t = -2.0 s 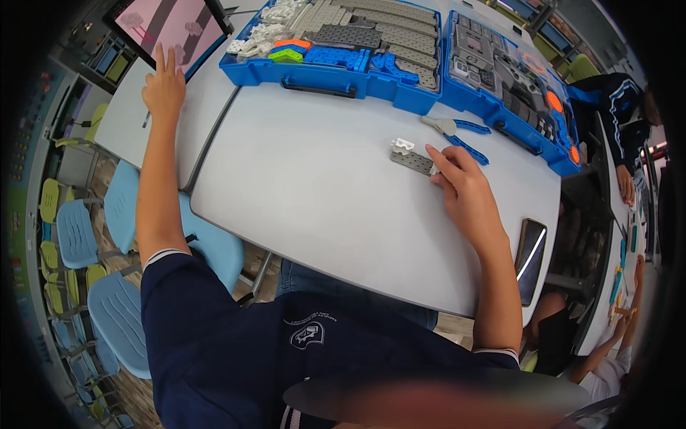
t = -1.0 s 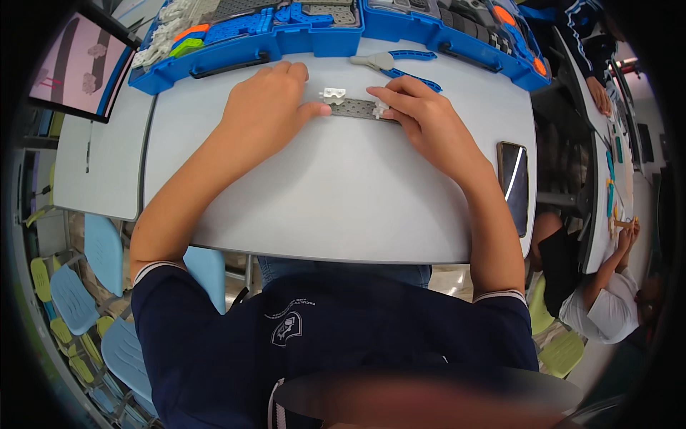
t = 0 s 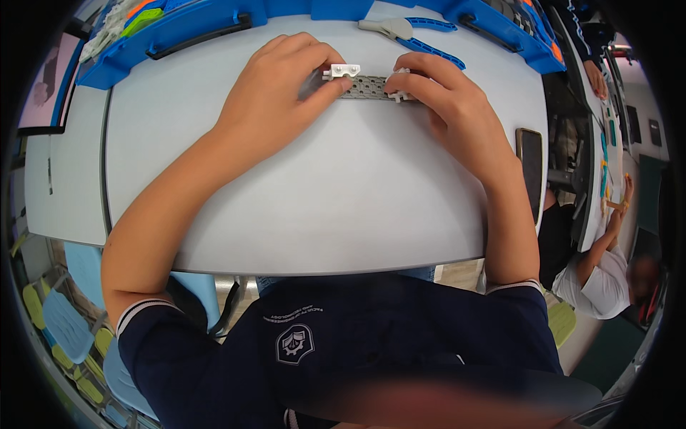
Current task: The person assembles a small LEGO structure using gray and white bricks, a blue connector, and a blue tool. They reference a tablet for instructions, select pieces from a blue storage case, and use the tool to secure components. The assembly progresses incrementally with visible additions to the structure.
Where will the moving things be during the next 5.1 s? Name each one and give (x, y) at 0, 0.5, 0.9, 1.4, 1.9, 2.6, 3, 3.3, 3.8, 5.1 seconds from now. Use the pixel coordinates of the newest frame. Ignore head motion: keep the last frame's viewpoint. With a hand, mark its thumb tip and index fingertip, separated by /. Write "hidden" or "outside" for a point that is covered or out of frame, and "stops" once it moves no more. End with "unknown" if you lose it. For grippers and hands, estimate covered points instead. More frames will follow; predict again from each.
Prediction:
gray perforated plate with white end connector: (375, 88) (373, 86) (374, 86) (385, 100) (400, 99) (396, 113) (396, 111) (394, 112) (395, 111) (362, 65)
white connector block: (400, 89) (394, 89) (396, 88) (405, 90) (413, 80) (419, 100) (420, 98) (417, 98) (418, 99) (375, 61)
left hand: (342, 84)/(332, 70) (341, 83)/(331, 67) (343, 82)/(331, 69) (353, 104)/(338, 95) (356, 104)/(339, 95) (362, 128)/(334, 124) (364, 128)/(336, 124) (368, 128)/(337, 123) (371, 128)/(341, 124) (319, 59)/(306, 52)
right hand: (425, 101)/(394, 84) (413, 94)/(390, 80) (419, 97)/(392, 75) (424, 89)/(411, 81) (421, 81)/(409, 69) (415, 97)/(423, 89) (416, 97)/(423, 87) (407, 99)/(414, 86) (407, 95)/(414, 85) (385, 90)/(388, 69)

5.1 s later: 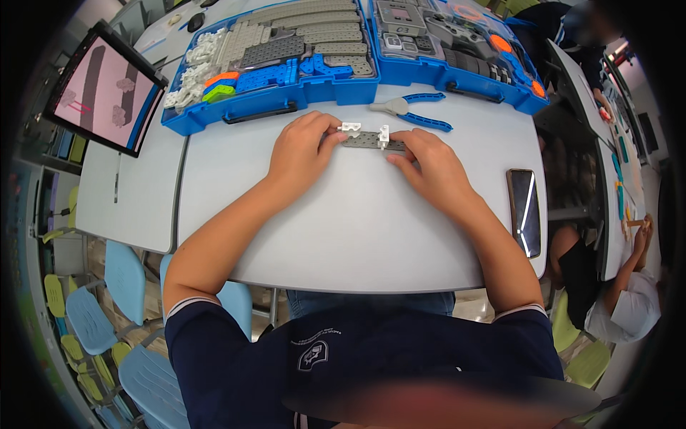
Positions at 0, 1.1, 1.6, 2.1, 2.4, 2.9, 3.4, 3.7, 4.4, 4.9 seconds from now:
left hand: (343, 137)/(334, 131) (336, 137)/(333, 134) stops

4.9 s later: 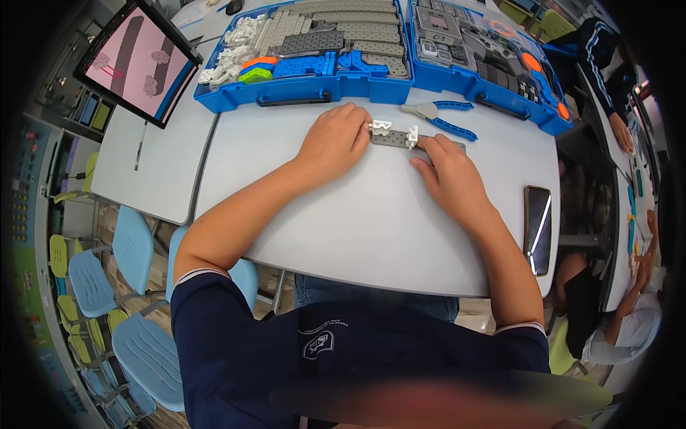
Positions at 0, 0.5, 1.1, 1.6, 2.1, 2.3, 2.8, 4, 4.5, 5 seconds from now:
left hand: (364, 127)/(362, 125) (365, 128)/(363, 125) (365, 129)/(367, 124) (186, 70)/(180, 55) (157, 110)/(148, 85) (158, 111)/(145, 86) (159, 113)/(144, 90) (157, 85)/(155, 59) (146, 100)/(142, 72) (219, 70)/(223, 49)

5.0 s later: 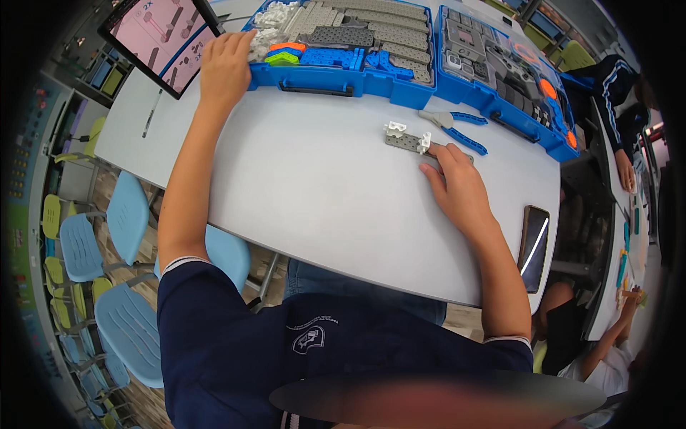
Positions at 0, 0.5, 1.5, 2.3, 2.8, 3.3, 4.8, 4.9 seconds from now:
white connector block: hidden hidden hidden hidden hidden (327, 18) (440, 154) (440, 148)
left hand: (244, 49)/(252, 29) (272, 35)/(272, 30) (245, 22)/(242, 18) (266, 33)/(267, 24) (253, 17)/(258, 11) (323, 30)/(328, 9) (428, 170)/(430, 159) (428, 171)/(430, 157)
right hand: (426, 168)/(431, 151) (426, 168)/(431, 150) (426, 168)/(431, 150) (426, 169)/(431, 149) (426, 168)/(432, 150) (427, 170)/(432, 151) (439, 160)/(436, 139) (439, 155)/(439, 132)

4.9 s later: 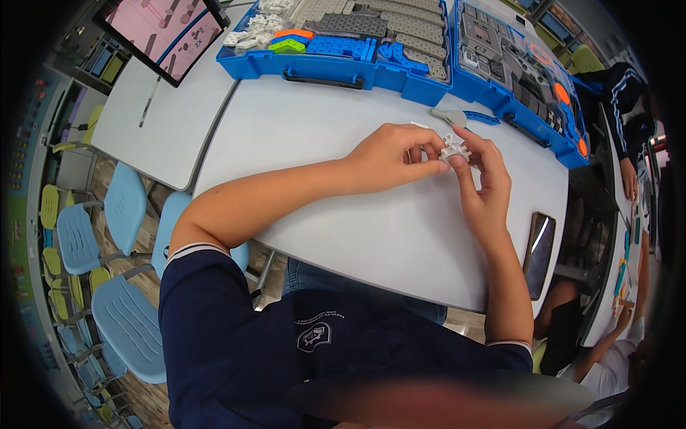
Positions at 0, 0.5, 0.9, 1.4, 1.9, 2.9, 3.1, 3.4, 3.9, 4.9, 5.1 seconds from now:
gray perforated plate with white end connector: hidden (438, 146) (438, 152) (439, 155) (451, 163) (446, 159) stops
white connector block: hidden (446, 144) (447, 151) (458, 157) (468, 163) (471, 164) (469, 164) hidden hidden hidden hidden
white connector block: (453, 148) (467, 140) (456, 143) (452, 144) (431, 151) (434, 144) stops
left hand: (440, 171)/(442, 156) (405, 138)/(427, 104) (411, 151)/(429, 121) (406, 148)/(424, 121) (406, 147)/(421, 134) (415, 145)/(424, 134) (416, 141)/(422, 132) (415, 140)/(422, 132) (424, 152)/(431, 135) (430, 150)/(432, 138) (421, 145)/(429, 134)
right hand: (452, 155)/(453, 132) (460, 146)/(462, 125) (453, 153)/(465, 131) (450, 153)/(458, 138) (439, 161)/(442, 151) (445, 153)/(443, 149) stops

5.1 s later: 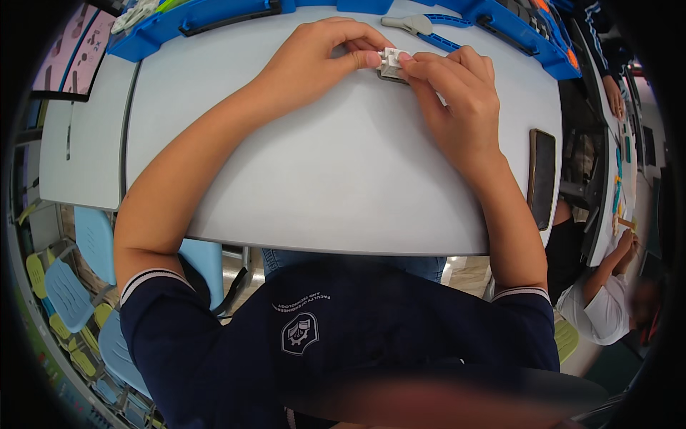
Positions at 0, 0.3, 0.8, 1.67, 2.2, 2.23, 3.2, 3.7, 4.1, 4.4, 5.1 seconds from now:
gray perforated plate with white end connector: (405, 79) (403, 78) (404, 78) (424, 82) (423, 100) (424, 100) (432, 100) (430, 101) (430, 101) (422, 103) hidden
white connector block: (392, 59) (395, 55) (395, 56) (395, 72) (394, 81) (395, 81) (393, 79) (393, 80) (387, 84) (381, 89) hidden
left hand: (375, 64)/(383, 50) (398, 67)/(391, 56) (396, 67)/(392, 57) (380, 90)/(374, 72) (381, 75)/(379, 71) (381, 75)/(380, 71) unknown
right hand: (409, 76)/(405, 65) (411, 78)/(403, 63) (409, 76)/(402, 65) (411, 85)/(412, 62) (399, 95)/(396, 67) (400, 95)/(397, 68) (398, 96)/(399, 72) (400, 96)/(399, 70) (394, 100)/(393, 74) (387, 104)/(385, 78) unknown

